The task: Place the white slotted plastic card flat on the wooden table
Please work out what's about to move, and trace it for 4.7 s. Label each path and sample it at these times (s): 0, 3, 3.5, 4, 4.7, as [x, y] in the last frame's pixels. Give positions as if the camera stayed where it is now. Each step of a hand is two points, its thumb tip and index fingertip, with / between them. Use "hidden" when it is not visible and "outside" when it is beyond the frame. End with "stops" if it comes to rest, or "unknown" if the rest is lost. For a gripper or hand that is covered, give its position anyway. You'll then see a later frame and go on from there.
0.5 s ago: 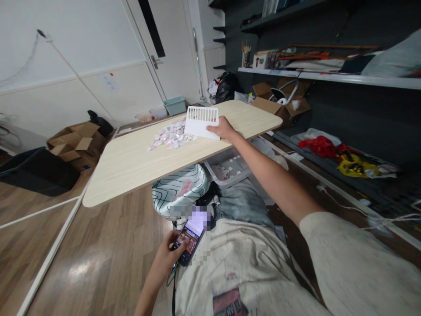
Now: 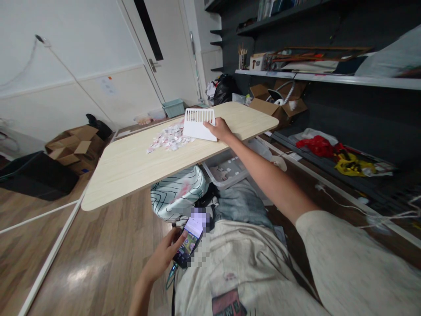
white slotted plastic card: [199, 124] [211, 121] [212, 122] [214, 124] [213, 116]
left hand: [188, 232]/[187, 238] [124, 168]/[123, 165] [126, 168]/[126, 166] [127, 168]/[129, 167] [127, 167]/[129, 168]
right hand: [201, 123]/[205, 127] [213, 112]/[216, 118] [213, 116]/[218, 117] [216, 118]/[219, 119] [212, 110]/[216, 115]

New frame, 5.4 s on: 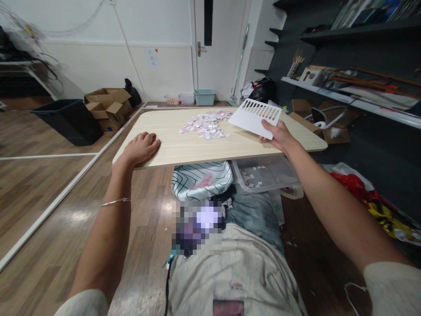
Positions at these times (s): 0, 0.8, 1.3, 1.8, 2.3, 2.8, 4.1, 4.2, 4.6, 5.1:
white slotted plastic card: [256, 118] [255, 121] [253, 123] [253, 126] [253, 125] [258, 110] [256, 122] [257, 120] [255, 121] [254, 123]
right hand: [256, 116]/[261, 118] [264, 106]/[257, 118] [259, 113]/[259, 121] [259, 123]/[263, 124] [257, 121]/[262, 123] [254, 117]/[261, 118] [262, 108]/[258, 116] [265, 107]/[259, 116] [261, 107]/[255, 114] [260, 108]/[254, 116]

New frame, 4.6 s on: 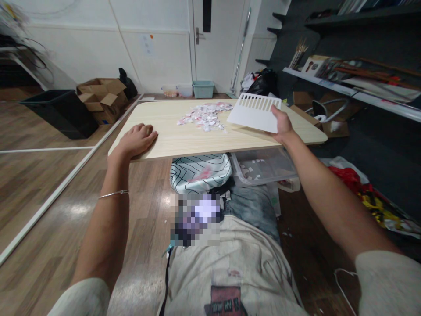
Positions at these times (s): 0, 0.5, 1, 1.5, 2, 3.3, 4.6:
white slotted plastic card: [255, 112] [254, 115] [256, 111] [254, 121] [255, 122] [260, 125] [259, 124]
left hand: [154, 132]/[154, 131] [154, 132]/[154, 131] [156, 133]/[155, 134] [156, 133]/[157, 134] [156, 133]/[156, 133] [160, 139]/[159, 135] [156, 139]/[157, 134]
right hand: [262, 98]/[256, 105] [261, 99]/[255, 107] [262, 106]/[262, 112] [261, 118]/[266, 119] [258, 119]/[261, 118] [265, 120]/[271, 116] [264, 119]/[269, 110]

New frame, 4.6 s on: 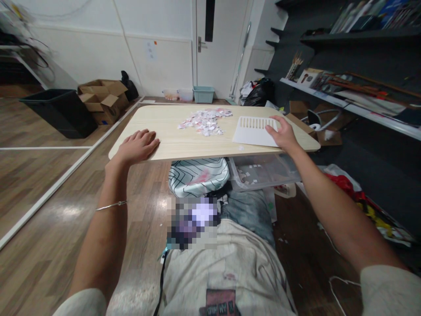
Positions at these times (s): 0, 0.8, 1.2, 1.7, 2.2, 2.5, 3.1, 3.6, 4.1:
white slotted plastic card: [257, 131] [261, 129] [263, 132] [264, 134] [264, 134] [262, 135] [259, 134] [265, 134] [260, 132]
right hand: [261, 127]/[266, 118] [265, 123]/[269, 116] [268, 127]/[270, 118] [266, 127]/[268, 117] [265, 127]/[267, 117] [264, 128]/[267, 118] [262, 129]/[265, 121] [265, 127]/[268, 128] [264, 128]/[268, 127]

